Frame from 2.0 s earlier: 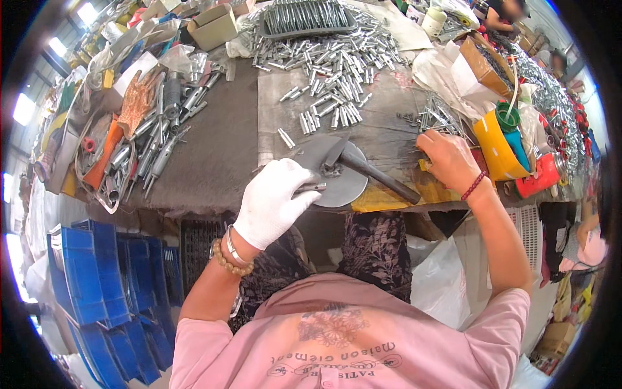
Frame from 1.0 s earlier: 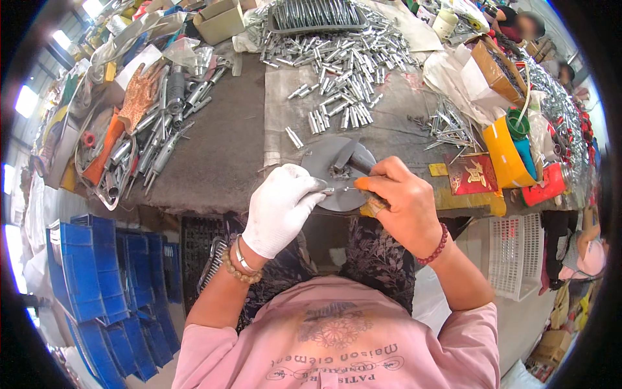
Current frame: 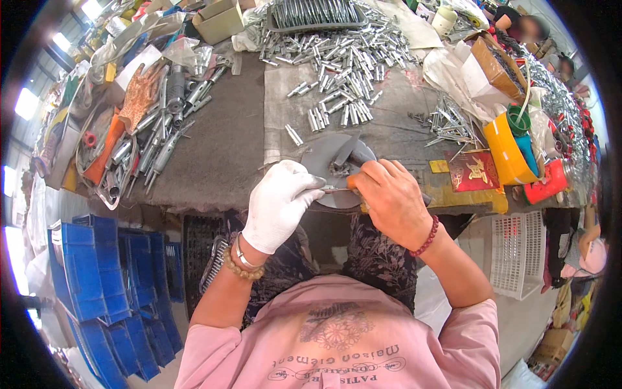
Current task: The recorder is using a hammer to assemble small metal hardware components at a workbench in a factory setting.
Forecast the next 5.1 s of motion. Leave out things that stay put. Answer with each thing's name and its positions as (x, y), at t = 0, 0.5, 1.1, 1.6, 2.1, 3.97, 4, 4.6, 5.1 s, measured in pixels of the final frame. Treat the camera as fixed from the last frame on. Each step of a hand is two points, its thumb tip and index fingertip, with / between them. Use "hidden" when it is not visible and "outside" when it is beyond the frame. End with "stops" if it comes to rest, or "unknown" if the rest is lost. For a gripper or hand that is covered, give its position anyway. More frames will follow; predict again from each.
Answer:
dark-handled hammer: (363, 158) (363, 158) (363, 158) (363, 158) (363, 158) (372, 174) (364, 181) (370, 156) (375, 162)
thin metal rod: (341, 190) (334, 188) (353, 188) (349, 188) (341, 190) (348, 185) (344, 185) (356, 185) (349, 191)
left hand: (317, 195)/(317, 183) (314, 196)/(316, 185) (315, 197)/(317, 186) (320, 195)/(319, 185) (320, 196)/(319, 187) (317, 195)/(315, 186) (316, 194)/(314, 186) (314, 195)/(332, 178) (315, 195)/(330, 181)
right hand: (367, 192)/(357, 185) (350, 198)/(343, 188) (410, 123)/(409, 115) (364, 177)/(357, 168) (349, 188)/(338, 177) (386, 213)/(362, 182) (385, 214)/(360, 184) (394, 172)/(374, 150) (381, 198)/(371, 190)

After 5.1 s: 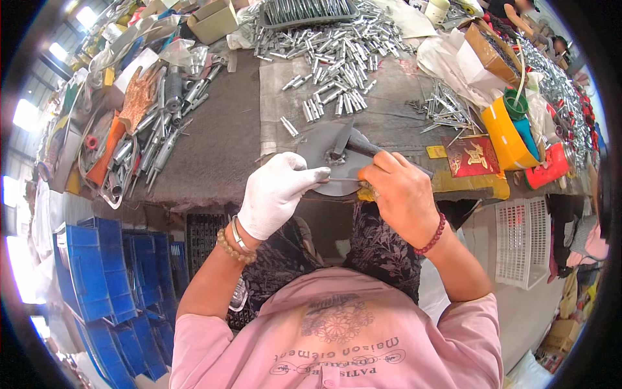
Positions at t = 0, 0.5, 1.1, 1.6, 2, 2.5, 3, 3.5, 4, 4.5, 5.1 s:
silver metal sleeve: (321, 179) (319, 179) (319, 180) (318, 178) (309, 186) (207, 250) (232, 242) hidden hidden hidden hidden
thin metal rod: (345, 180) (354, 177) (353, 184) (338, 204) (325, 219) hidden hidden hidden hidden hidden hidden
silver metal sleeve: (290, 126) (290, 126) (290, 126) (290, 126) (290, 126) (290, 126) (290, 126) (290, 126) (290, 126) (281, 134) (280, 155)
left hand: (311, 185)/(325, 171) (311, 185)/(313, 176) (312, 186)/(312, 176) (306, 189)/(303, 172) (315, 204)/(296, 176) (214, 256)/(204, 251) (239, 242)/(229, 240) (223, 260)/(216, 256) (173, 203)/(163, 194) (277, 142)/(282, 130) (276, 165)/(273, 157)
right hand: (378, 185)/(367, 178) (397, 184)/(376, 147) (396, 174)/(371, 140) (354, 230)/(348, 211) (335, 247)/(330, 228) (361, 163)/(364, 133) (359, 167)/(371, 134) (357, 170)/(367, 136) (344, 183)/(353, 151) (424, 168)/(424, 150) (467, 151)/(467, 142)

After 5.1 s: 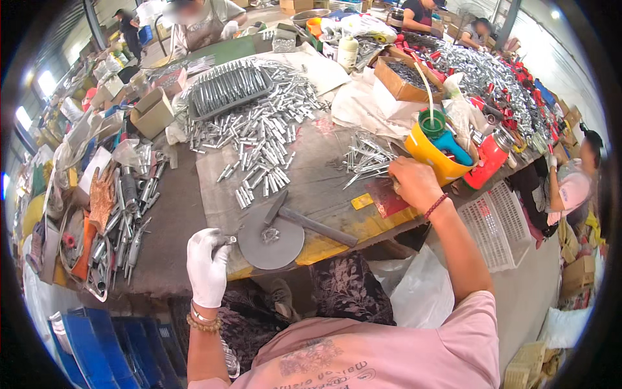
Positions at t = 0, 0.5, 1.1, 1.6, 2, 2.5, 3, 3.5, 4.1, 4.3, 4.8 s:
silver metal sleeve: (227, 240) (229, 233) (222, 237) (241, 230) (245, 229) (251, 246) (260, 252) stops
thin metal rod: hidden hidden hidden hidden hidden (301, 207) (277, 247) (277, 250) (273, 251) (285, 247) (288, 245)
bunch of thin metal rods: hidden (376, 119) (340, 126) (348, 145) (358, 146) (348, 169) (348, 169) (348, 169) (348, 169) hidden hidden
left hand: (227, 248)/(223, 243) (227, 242)/(219, 236) (224, 245)/(216, 239) (244, 238)/(233, 232) (247, 236)/(238, 231) (246, 253)/(242, 248) (258, 259)/(255, 250) stops
right hand: (399, 183)/(396, 175) (381, 156)/(381, 139) (350, 140)/(344, 131) (359, 145)/(351, 139) (374, 147)/(364, 133) (318, 205)/(317, 195) (300, 249)/(290, 244) (300, 251)/(289, 246) (294, 248)/(282, 246) (334, 192)/(324, 180) (365, 175)/(366, 167)

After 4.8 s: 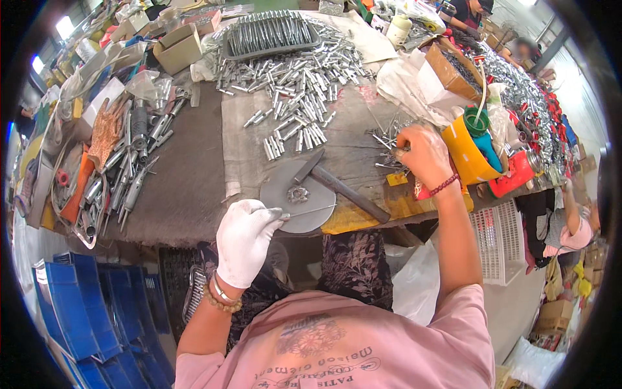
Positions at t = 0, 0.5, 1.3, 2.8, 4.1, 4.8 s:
dark-handled hammer: (341, 189) (341, 189) (341, 189) (320, 184) (323, 188) (319, 178)
thin metal rod: (313, 210) (314, 210) (316, 208) (312, 208) (309, 218) (299, 250)
left hand: (276, 224)/(276, 214) (278, 223)/(278, 214) (280, 222)/(279, 211) (279, 221)/(279, 212) (277, 220)/(278, 210) (275, 237)/(258, 211)
right hand: (400, 154)/(403, 147) (400, 154)/(400, 150) (385, 146)/(382, 135) (332, 201)/(319, 179) (338, 214)/(323, 199) (310, 273)/(293, 259)

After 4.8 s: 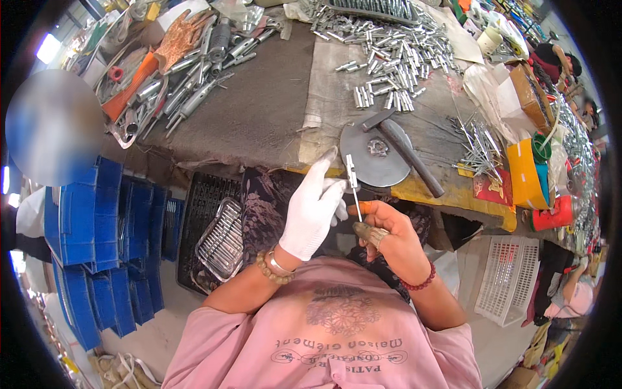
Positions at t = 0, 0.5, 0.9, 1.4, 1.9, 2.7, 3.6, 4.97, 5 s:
silver metal sleeve: (351, 171) (234, 182) (234, 213) (234, 216) hidden hidden hidden hidden hidden
thin metal rod: (358, 205) (256, 212) hidden hidden hidden hidden hidden hidden hidden
silver metal sleeve: (346, 66) hidden hidden hidden hidden hidden (337, 73) (359, 164) (359, 165)
left hand: (339, 184)/(327, 155) (241, 193)/(223, 177) (240, 217)/(228, 210) (241, 221)/(229, 214) (237, 217)/(229, 211) (217, 207)/(207, 204) (324, 73)/(337, 60) (351, 171)/(351, 159) (351, 171)/(350, 160)
right hand: (361, 233)/(349, 213) (404, 180)/(401, 152) (403, 182)/(397, 154) (406, 182)/(402, 156) (407, 182)/(402, 155) (399, 186)/(394, 161) (441, 210)/(443, 185) (393, 183)/(389, 170) (393, 183)/(389, 170)

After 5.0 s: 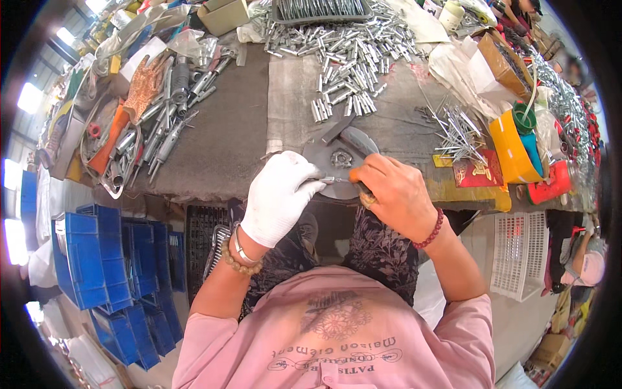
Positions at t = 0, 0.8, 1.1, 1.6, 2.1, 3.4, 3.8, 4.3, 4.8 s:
dark-handled hammer: (363, 149) (363, 149) (363, 149) (363, 149) (363, 149) (375, 171) (377, 166) (366, 157) (366, 157)
thin metal rod: (343, 181) (354, 181) (355, 181) (358, 180) (341, 181) (357, 181) (357, 179) (344, 200) (333, 216)
left hand: (320, 187)/(316, 177) (313, 188)/(315, 177) (317, 189)/(317, 178) (319, 186)/(320, 177) (320, 188)/(317, 180) (319, 184)/(319, 176) (318, 184)/(320, 175) (315, 179)/(320, 159) (312, 204)/(298, 175)
right hand: (364, 191)/(356, 180) (398, 149)/(392, 134) (432, 129)/(430, 122) (393, 154)/(390, 141) (355, 183)/(344, 169) (403, 200)/(392, 162) (399, 200)/(388, 165) (362, 222)/(362, 206) (343, 246)/(339, 228)

